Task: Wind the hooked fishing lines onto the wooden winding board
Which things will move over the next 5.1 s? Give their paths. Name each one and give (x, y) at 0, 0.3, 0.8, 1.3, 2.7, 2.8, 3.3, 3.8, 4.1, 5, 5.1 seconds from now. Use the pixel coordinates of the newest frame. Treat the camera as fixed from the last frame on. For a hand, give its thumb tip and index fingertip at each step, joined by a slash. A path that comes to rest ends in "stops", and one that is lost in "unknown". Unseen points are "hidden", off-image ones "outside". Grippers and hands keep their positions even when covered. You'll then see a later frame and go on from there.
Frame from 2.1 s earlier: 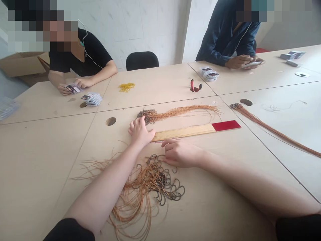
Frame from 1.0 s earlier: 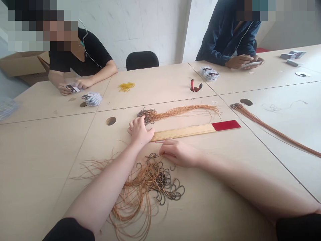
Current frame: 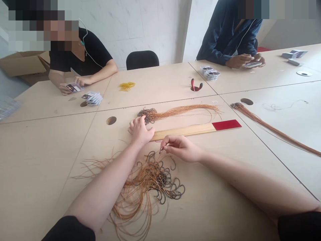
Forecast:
fishing hook with orange line: (160, 151) (165, 143) (172, 126) (198, 108) (167, 131) (167, 131) (166, 132) (163, 134) (162, 133) (159, 134) (159, 134)
right hand: (164, 148)/(164, 149) (168, 141)/(168, 142) (174, 129)/(174, 128) (195, 110)/(197, 112) (174, 134)/(167, 132) (173, 134)/(168, 132) (173, 134)/(168, 133) (171, 138)/(163, 135) (171, 137)/(165, 135) (173, 137)/(167, 138) (173, 137)/(167, 138)

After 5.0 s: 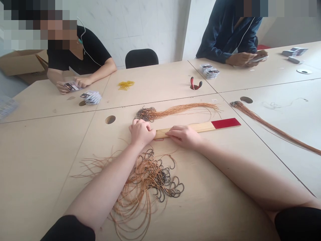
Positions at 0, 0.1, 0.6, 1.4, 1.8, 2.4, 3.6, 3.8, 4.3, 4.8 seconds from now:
fishing hook with orange line: (158, 133) (158, 133) (155, 133) (156, 132) (156, 132) (152, 132) stops
left hand: (152, 130)/(150, 133) (152, 130)/(150, 133) (147, 124)/(149, 128) (151, 133)/(154, 120) (152, 131)/(154, 122) (149, 126)/(150, 122) (149, 129)/(150, 130) (151, 133)/(154, 128) (152, 139)/(156, 128) (152, 139)/(156, 129)
right hand: (172, 136)/(166, 136) (172, 136)/(166, 136) (172, 136)/(166, 136) (172, 137)/(165, 137) (172, 136)/(165, 137) (171, 136)/(165, 138) (172, 135)/(165, 136) (173, 135)/(165, 136) (193, 126)/(187, 130) (215, 121)/(211, 118)

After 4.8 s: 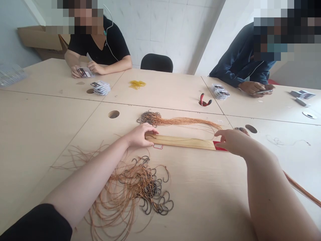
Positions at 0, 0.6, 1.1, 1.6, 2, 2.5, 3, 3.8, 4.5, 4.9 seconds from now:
wooden winding board with red tip: (192, 143) (198, 146) (200, 147) (202, 146) stops
fishing hook with orange line: (152, 137) (155, 138) (155, 136) (157, 133) stops
left hand: (152, 144)/(158, 135) (158, 147)/(165, 132) (159, 146)/(164, 130) (154, 140)/(162, 133) (155, 139)/(161, 134) (154, 138)/(161, 135) (154, 137)/(161, 135) (156, 136)/(161, 136) (156, 136)/(162, 133) (156, 136)/(162, 133)
right hand: (219, 142)/(215, 137) (169, 150)/(161, 138) (170, 147)/(162, 138) (173, 144)/(164, 135) (173, 144)/(164, 135) (173, 144)/(164, 135) (174, 144)/(164, 135) (173, 143)/(165, 134) (173, 144)/(166, 133) (172, 145)/(163, 134)

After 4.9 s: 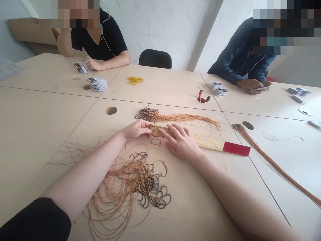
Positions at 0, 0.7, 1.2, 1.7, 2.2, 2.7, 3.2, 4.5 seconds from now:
wooden winding board with red tip: (200, 141) (200, 142) (201, 142) (210, 130) (211, 127) (210, 127) (210, 133) (214, 148)
fishing hook with orange line: (154, 127) (155, 128) (156, 129) (163, 133) stops
left hand: (153, 133)/(160, 130) (154, 134)/(159, 133) (154, 135)/(159, 135) (160, 140)/(164, 140) (159, 140)/(163, 141) (160, 140)/(164, 140) (162, 140)/(164, 142) (158, 136)/(161, 137)
right hand: (169, 141)/(161, 130) (170, 140)/(162, 128) (172, 140)/(162, 131) (180, 136)/(168, 133) (180, 136)/(170, 134) (182, 135)/(170, 134) (179, 139)/(170, 131) (173, 143)/(168, 132)

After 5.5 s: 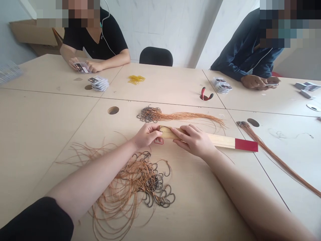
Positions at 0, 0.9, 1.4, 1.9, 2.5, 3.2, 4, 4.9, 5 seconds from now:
wooden winding board with red tip: (210, 139) (214, 143) (205, 134) (225, 141) (208, 142) stops
fishing hook with orange line: (166, 129) (164, 129) (181, 121) (166, 126) (162, 131) stops
left hand: (163, 133)/(162, 139) (160, 132)/(161, 137) (154, 132)/(159, 135) (157, 136)/(164, 138) stops
right hand: (177, 141)/(171, 129) (176, 141)/(171, 129) (200, 143)/(191, 121) (181, 141)/(175, 128) (173, 142)/(169, 131) stops

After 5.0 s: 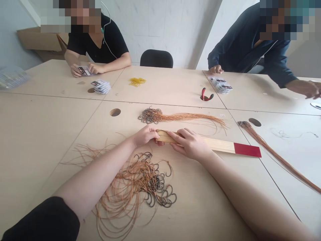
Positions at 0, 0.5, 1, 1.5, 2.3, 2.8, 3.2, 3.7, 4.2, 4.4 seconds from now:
wooden winding board with red tip: (209, 143) (209, 144) (201, 138) (215, 141) (214, 143) stops
fishing hook with orange line: (162, 132) (164, 131) (180, 127) (168, 127) (164, 131) stops
left hand: (160, 138)/(164, 142) (161, 138)/(163, 143) (157, 126)/(163, 142) (156, 124)/(165, 125) (158, 126)/(158, 129) (160, 124)/(156, 136) (159, 131)/(156, 134) (161, 133)/(160, 135) (163, 133)/(159, 136) (164, 133)/(158, 136)
right hand: (173, 144)/(169, 133) (175, 144)/(170, 132) (195, 146)/(188, 126) (184, 142)/(176, 128) (173, 142)/(169, 131) stops

